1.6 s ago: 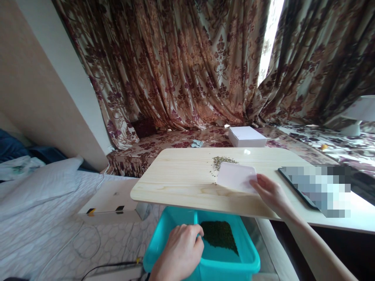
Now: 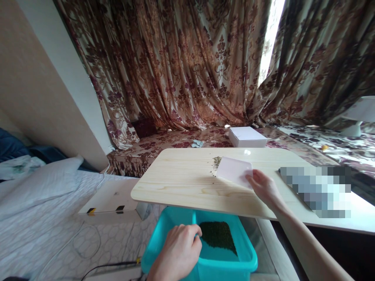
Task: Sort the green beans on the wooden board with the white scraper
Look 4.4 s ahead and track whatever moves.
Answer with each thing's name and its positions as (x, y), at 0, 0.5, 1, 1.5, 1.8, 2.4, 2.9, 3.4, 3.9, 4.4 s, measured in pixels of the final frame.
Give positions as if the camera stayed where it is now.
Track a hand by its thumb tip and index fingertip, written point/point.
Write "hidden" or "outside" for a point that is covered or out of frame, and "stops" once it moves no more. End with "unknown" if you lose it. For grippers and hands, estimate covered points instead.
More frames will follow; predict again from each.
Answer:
white plastic scraper: (235, 172) (231, 173) (231, 178) (236, 191) (240, 173) (235, 172) (234, 172) (234, 174) (231, 173) (228, 176)
right hand: (245, 175)/(245, 175) (242, 176)/(242, 176) (242, 181)/(242, 182) (250, 192)/(250, 192) (251, 177)/(250, 175) (245, 175)/(245, 174) (244, 176)/(244, 175) (245, 177)/(244, 176) (241, 177)/(241, 178) (240, 178)/(240, 178)

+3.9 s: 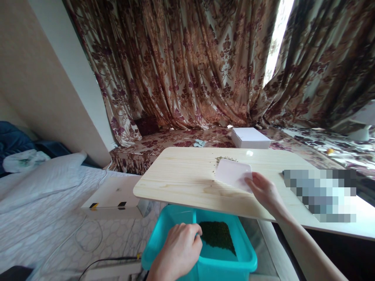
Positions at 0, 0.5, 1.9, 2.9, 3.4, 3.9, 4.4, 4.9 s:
white plastic scraper: (234, 174) (231, 177) (231, 179) (260, 170) (253, 172) (233, 165) (230, 166) (229, 166)
teal two-compartment bin: (197, 242) (198, 242) (207, 246) hidden hidden hidden (199, 229) (199, 229)
left hand: (197, 235)/(202, 234) (196, 235)/(202, 235) (205, 242)/(213, 241) unknown
right hand: (244, 178)/(244, 179) (243, 179)/(243, 179) (242, 184)/(242, 183) (270, 177)/(267, 177) (262, 179)/(263, 179) (241, 166)/(242, 168) (238, 167)/(239, 168) (237, 166)/(237, 168)

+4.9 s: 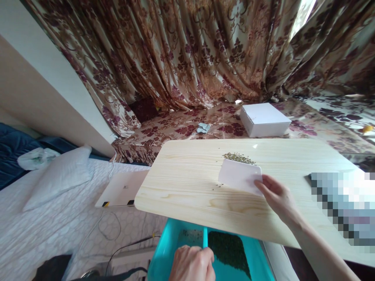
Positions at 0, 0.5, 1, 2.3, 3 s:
white plastic scraper: (241, 176) (246, 182) (244, 178) (229, 216) (212, 202)
teal two-compartment bin: (206, 254) (206, 255) (198, 255) (188, 261) (178, 263)
left hand: (204, 263)/(212, 263) (203, 261)/(212, 263) (194, 258)/(204, 260) (187, 256)/(194, 259) (177, 257)/(186, 260)
right hand: (253, 180)/(252, 178) (260, 186)/(260, 184) (255, 183)/(255, 181) (243, 213)/(242, 212) (224, 204)/(220, 201)

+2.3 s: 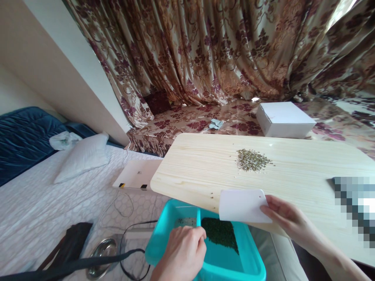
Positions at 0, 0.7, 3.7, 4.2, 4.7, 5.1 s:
white plastic scraper: (244, 206) (227, 191) (275, 176) (274, 175) (275, 180) (271, 179)
teal two-compartment bin: (200, 240) (191, 240) hidden hidden hidden (224, 237)
left hand: (200, 235)/(206, 240) (191, 235)/(198, 239) unknown
right hand: (259, 204)/(257, 204) (240, 194)/(235, 192) (291, 186)/(292, 186) (289, 185)/(288, 183) (292, 189)/(292, 189) (286, 188)/(286, 186)

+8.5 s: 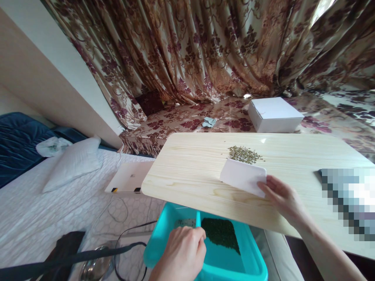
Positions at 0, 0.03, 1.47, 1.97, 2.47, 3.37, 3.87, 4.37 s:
white plastic scraper: (243, 177) (241, 180) (300, 183) (275, 164) (278, 169) (281, 178) (278, 182) (272, 212)
teal two-compartment bin: (200, 240) (200, 242) (222, 257) (224, 252) (226, 247) (228, 248) (224, 249) (220, 248)
left hand: (198, 236)/(205, 241) (198, 236)/(205, 241) (221, 277)/(228, 267) unknown
right hand: (257, 182)/(257, 182) (255, 184)/(256, 185) (321, 198)/(319, 192) (291, 172)/(288, 170) (295, 177)/(293, 174) (301, 188)/(299, 185) (298, 188)/(298, 189) (292, 207)/(288, 206)

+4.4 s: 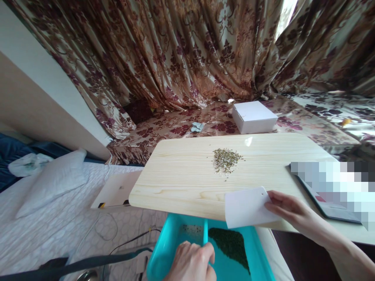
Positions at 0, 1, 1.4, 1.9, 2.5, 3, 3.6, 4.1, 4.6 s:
white plastic scraper: (249, 207) (249, 174) (243, 187) (259, 168) (252, 170) (257, 169) (254, 170) (251, 172) (254, 173)
right hand: (263, 200)/(262, 199) (263, 178)/(262, 178) (255, 187)/(256, 190) (272, 175)/(272, 172) (266, 175)/(265, 173) (271, 174)/(270, 172) (268, 175)/(267, 173) (265, 177)/(264, 175) (268, 178)/(267, 176)

